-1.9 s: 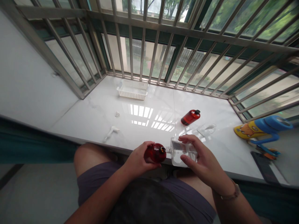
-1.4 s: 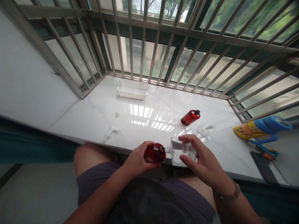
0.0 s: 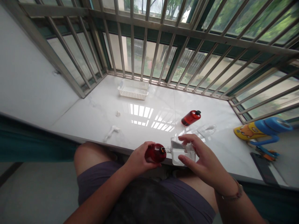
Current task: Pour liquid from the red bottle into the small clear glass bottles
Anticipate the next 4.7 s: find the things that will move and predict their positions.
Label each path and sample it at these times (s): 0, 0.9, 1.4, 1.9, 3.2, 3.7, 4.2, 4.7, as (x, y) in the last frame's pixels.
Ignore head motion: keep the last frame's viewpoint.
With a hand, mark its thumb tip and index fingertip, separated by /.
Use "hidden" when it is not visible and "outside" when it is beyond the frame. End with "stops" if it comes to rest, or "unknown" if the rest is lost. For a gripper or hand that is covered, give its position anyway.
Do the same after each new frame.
right hand: (180, 154)/(180, 140) (179, 156)/(178, 140) (178, 157)/(177, 140) (177, 157)/(176, 140) (175, 160)/(172, 142) (174, 161)/(172, 142) (173, 161)/(170, 143) (172, 162)/(170, 143)

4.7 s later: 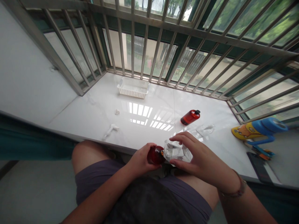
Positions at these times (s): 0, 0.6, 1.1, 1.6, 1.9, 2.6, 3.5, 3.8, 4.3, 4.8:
red bottle with white label: (156, 156) (157, 156) (157, 156) (151, 146) (144, 129) (141, 119) (142, 120) (142, 120) (142, 118) (144, 121)
square clear glass bottle: (177, 152) (177, 152) (179, 155) (182, 157) (179, 151) (174, 129) stops
small black bottle cap: hidden hidden (186, 135) (186, 135) (186, 135) (186, 135) (185, 135) (182, 134) (164, 128) (147, 116)
left hand: (161, 168)/(157, 147) (161, 168)/(158, 147) (162, 170)/(158, 148) (155, 157)/(149, 138) (148, 138)/(142, 123) (144, 124)/(137, 113) (127, 135)/(118, 123) (139, 145)/(140, 137) (146, 123)/(140, 110) (146, 125)/(143, 113)
right hand: (172, 160)/(170, 142) (172, 161)/(170, 142) (181, 156)/(177, 142) (183, 157)/(174, 144) (174, 154)/(175, 144) (167, 135)/(171, 126) (185, 137)/(186, 135) (182, 137)/(183, 134) (164, 131)/(164, 127) (149, 118)/(144, 114)

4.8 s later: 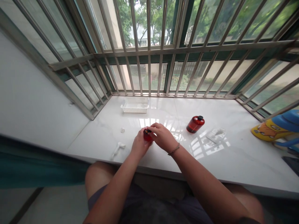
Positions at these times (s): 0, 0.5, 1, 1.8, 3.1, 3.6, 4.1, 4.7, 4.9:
red bottle with white label: (148, 136) (148, 136) (148, 136) (148, 140) (201, 141) (198, 136) stops
small black bottle cap: (148, 131) (147, 132) (147, 132) (147, 136) (208, 136) (204, 130) stops
white spray pump with tube: (116, 150) (116, 150) (116, 150) (116, 150) (116, 150) (116, 150) (116, 150) (115, 150) (125, 152)
left hand: (151, 140)/(146, 128) (150, 140)/(146, 128) (151, 139)/(146, 128) (150, 144)/(146, 132) (116, 185)/(116, 182) (110, 185)/(111, 182) (106, 176)/(106, 176) (117, 151)/(114, 149) (127, 152)/(125, 149)
right hand: (151, 133)/(145, 130) (146, 137)/(147, 123) (152, 137)/(155, 125) (148, 139)/(151, 135) (205, 136)/(215, 137) (202, 134)/(209, 132) (147, 185)/(145, 189) (156, 185)/(153, 188) (159, 182)/(155, 182)

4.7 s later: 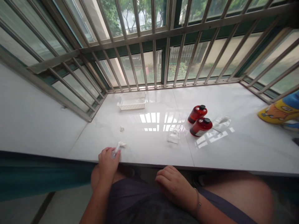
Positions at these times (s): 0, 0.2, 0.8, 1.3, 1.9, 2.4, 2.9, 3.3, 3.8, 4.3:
square clear glass bottle: (174, 136) (174, 136) (174, 136) (174, 136) (174, 135) (173, 145) stops
white spray pump with tube: (116, 151) (126, 151) hidden hidden (175, 131) (173, 140) (173, 143) stops
left hand: (118, 151)/(115, 149) (128, 151)/(125, 148) (163, 128)/(171, 126) (173, 132)/(184, 132) (175, 142)/(171, 124) (172, 150)/(171, 133) (175, 153)/(171, 134) stops
right hand: (160, 182)/(157, 185) (163, 178)/(159, 180) (166, 181)/(163, 182) (169, 181)/(164, 181) (185, 147)/(185, 141) (176, 149)/(178, 136) (179, 153)/(184, 141) (181, 156)/(184, 145) (176, 149)/(180, 140) (172, 144)/(176, 146)

